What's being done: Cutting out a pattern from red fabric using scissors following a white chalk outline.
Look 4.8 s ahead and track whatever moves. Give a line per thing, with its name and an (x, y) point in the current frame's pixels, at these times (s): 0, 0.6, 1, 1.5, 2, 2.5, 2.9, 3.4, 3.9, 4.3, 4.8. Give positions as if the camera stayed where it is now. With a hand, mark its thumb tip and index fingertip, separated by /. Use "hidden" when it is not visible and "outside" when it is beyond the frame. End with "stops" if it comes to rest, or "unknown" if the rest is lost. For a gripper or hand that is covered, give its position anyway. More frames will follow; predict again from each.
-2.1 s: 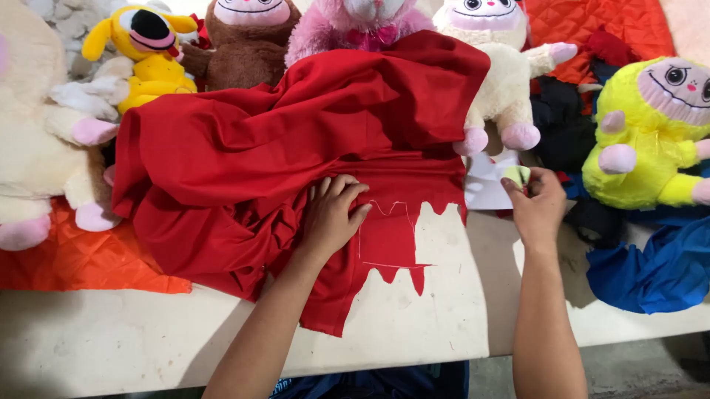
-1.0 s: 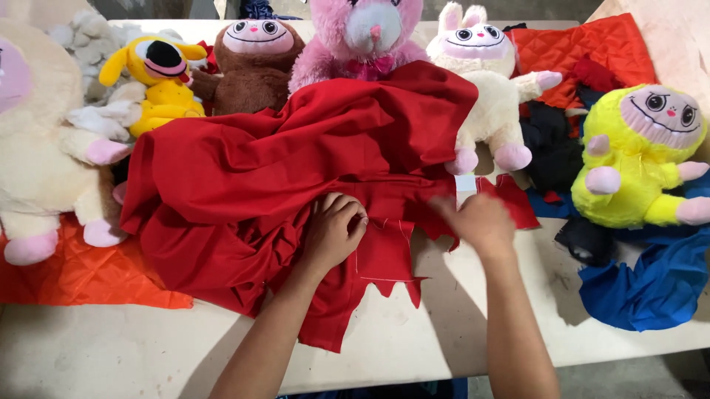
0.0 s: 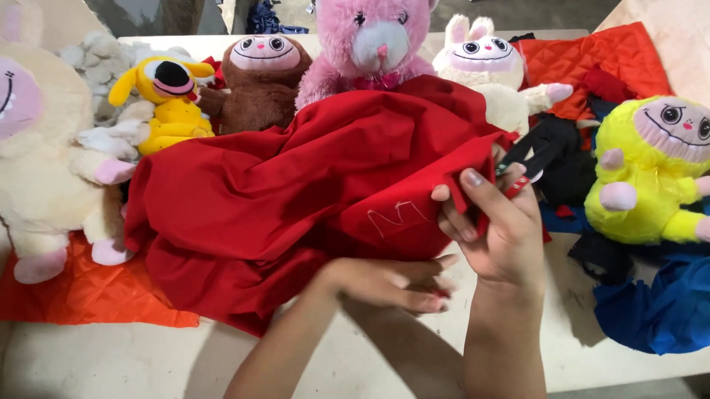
red-handled thread snips: (514, 175) (576, 174) (536, 178) (420, 222) (406, 217) (480, 194) (450, 191) (448, 206) (476, 195) (450, 216) (476, 205)
left hand: (459, 303)/(451, 273) (418, 248)/(425, 251) (384, 201)/(384, 195) (388, 214)/(393, 195) (389, 213)/(380, 156) (405, 234)/(402, 183) (373, 202)/(384, 189) (379, 215)/(354, 240) (431, 262)/(444, 299) (372, 205)/(371, 210) (407, 237)/(355, 238)
right hand: (467, 178)/(463, 162) (549, 153)/(532, 146) (489, 172)/(496, 198) (431, 218)/(431, 246) (413, 202)/(417, 246) (448, 187)/(467, 215) (436, 202)/(416, 156) (409, 210)/(397, 198) (428, 190)/(428, 181) (398, 199)/(400, 197) (421, 187)/(421, 188)

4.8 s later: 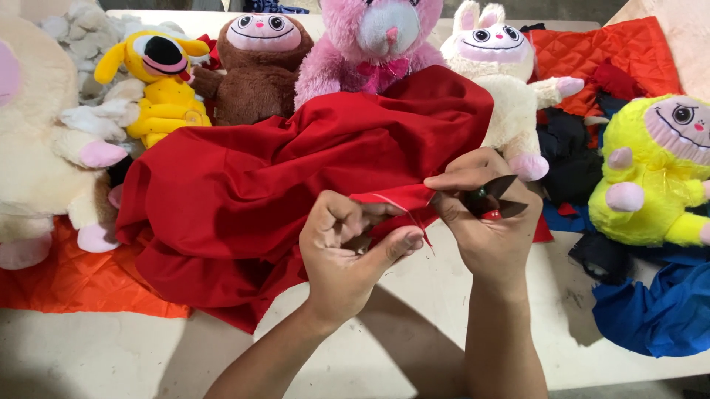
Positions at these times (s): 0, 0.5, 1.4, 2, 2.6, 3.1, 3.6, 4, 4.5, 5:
red-handled thread snips: (488, 203) (479, 208) (422, 241) (418, 235) (405, 230) (439, 217) (421, 211) (410, 208) stops
left hand: (413, 236)/(358, 235) (406, 216)/(406, 191) (406, 253)/(418, 220) (406, 251)/(417, 213) (400, 250)/(410, 210) (409, 211)/(395, 165) (414, 217)/(395, 171) stops
right hand: (429, 182)/(430, 184) (427, 189)/(424, 189) (425, 234)/(441, 259) (415, 226)/(430, 252) (406, 223)/(439, 249) (448, 202)/(461, 240) (428, 194)/(438, 239) (419, 191)/(424, 233) stops

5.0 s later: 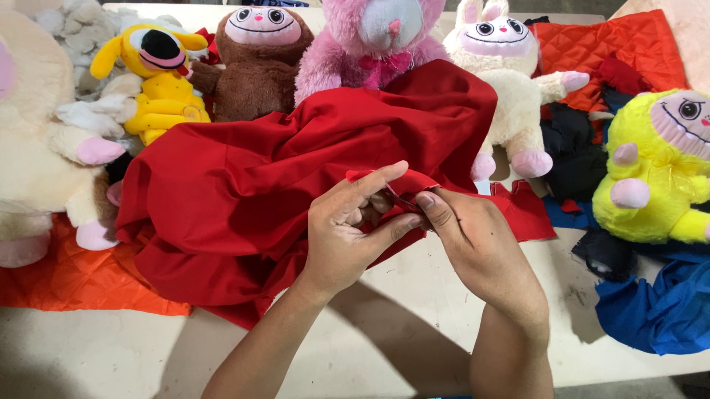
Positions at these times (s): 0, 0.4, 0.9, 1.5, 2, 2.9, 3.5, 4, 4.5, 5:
large red fabric with chalk outline: (300, 182) (298, 183) (302, 182) (306, 184) (304, 176) (324, 188) (338, 183) (355, 191) (297, 191) (290, 189)
red-handled thread snips: (414, 206) (454, 189) (469, 179) (437, 170) (502, 139) (525, 196) (633, 195) (645, 147) (493, 171) (478, 172)
left hand: (417, 220)/(400, 167) (418, 217)/(396, 160) (419, 223)/(402, 159) (413, 214)/(419, 200) (378, 235)/(368, 195) (424, 277)/(471, 209) (414, 211)/(413, 197) (363, 245)/(373, 239) (351, 167)/(380, 168) (377, 188)/(373, 204)
right hand: (421, 191)/(430, 233) (447, 202)/(437, 214) (445, 190)/(443, 187) (418, 175)/(410, 166) (487, 132)/(445, 141) (451, 206)/(452, 193) (494, 211)/(599, 218) (609, 152)/(576, 125) (452, 164)/(443, 159) (464, 184)/(434, 168)

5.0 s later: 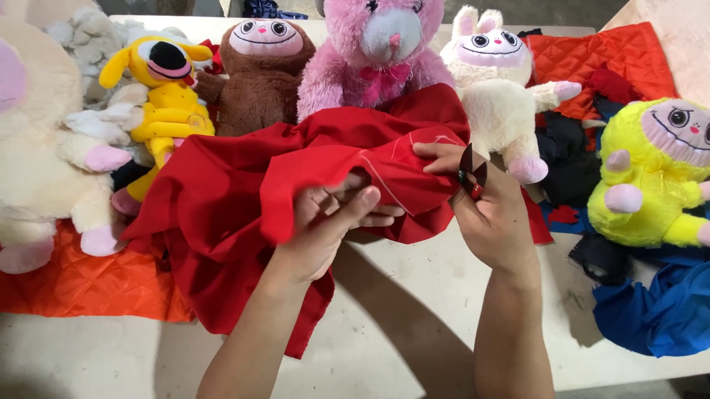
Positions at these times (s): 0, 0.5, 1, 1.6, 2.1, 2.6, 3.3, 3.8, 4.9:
red-handled thread snips: (472, 177) (458, 235) (415, 216) (406, 211) (399, 209) (408, 207) (406, 204) stops
left hand: (374, 193)/(371, 209) (377, 196)/(372, 185) (374, 193)/(363, 170) (376, 193)/(360, 170) (372, 189)/(361, 171) (379, 203)/(365, 174) (379, 204)/(368, 173) (383, 204)/(374, 170) (381, 205)/(373, 168)
right hand: (458, 189)/(429, 174) (469, 242)/(433, 233) (423, 216)/(443, 258) (416, 209)/(437, 249) (406, 214)/(414, 254) (416, 202)/(421, 248) (415, 201)/(419, 253) (414, 193)/(405, 231) (419, 192)/(406, 226)

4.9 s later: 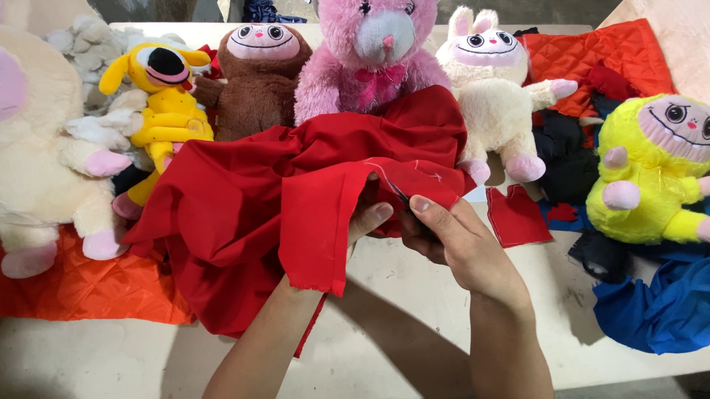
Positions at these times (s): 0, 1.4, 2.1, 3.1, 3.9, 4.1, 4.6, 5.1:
large red fabric with chalk outline: (297, 203) (299, 203) (299, 202) (300, 203) (298, 204) (299, 205) (296, 205) (315, 209)
red-handled thread snips: (404, 198) (397, 194) (392, 193) (396, 197) (400, 197) (399, 196) (454, 218) (528, 175)
left hand: (377, 205)/(369, 168) (343, 219)/(342, 194) (342, 221)/(342, 196) (340, 225)/(339, 199) (375, 216)/(368, 181) (393, 221)/(382, 182) (403, 224)/(387, 197) (476, 248)/(449, 225)
right hand: (413, 191)/(401, 225) (409, 192)/(397, 203) (404, 196)/(391, 203) (409, 193)/(390, 201) (413, 200)/(396, 182) (413, 201)/(397, 192) (446, 226)/(443, 241) (475, 162)/(501, 182)

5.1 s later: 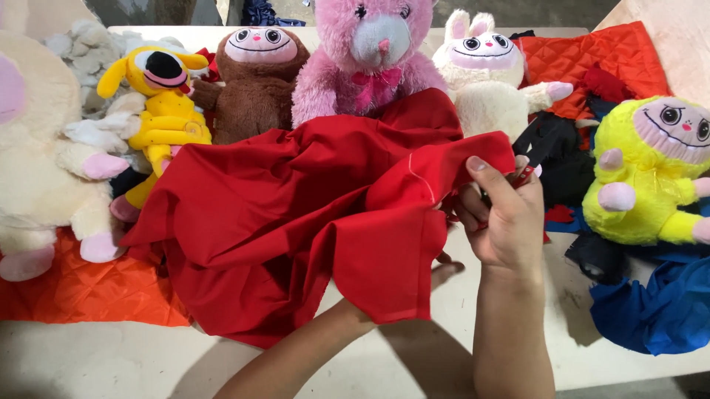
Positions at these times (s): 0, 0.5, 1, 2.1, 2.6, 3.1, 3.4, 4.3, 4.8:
large red fabric with chalk outline: (311, 211) (308, 215) (291, 218) (293, 220) (291, 226) (295, 220) (294, 217) (298, 226) (270, 190)
red-handled thread snips: (521, 175) (529, 178) (447, 231) (426, 193) (447, 215) (439, 201) (474, 185) (404, 241) (372, 302)
left hand: (471, 248)/(444, 225) (413, 326)/(392, 257) (401, 292)/(409, 239) (297, 190)/(317, 185) (292, 212)/(316, 223) (321, 217)/(335, 211) (335, 230)/(326, 203) (314, 200)/(308, 185) (357, 256)/(337, 226)
right hand: (469, 162)/(495, 182) (479, 173)/(502, 194) (417, 275)/(432, 268) (396, 220)/(399, 190) (409, 236)/(404, 223) (420, 206)/(412, 217) (457, 193)/(452, 173) (408, 226)/(411, 242) (368, 297)/(380, 279)

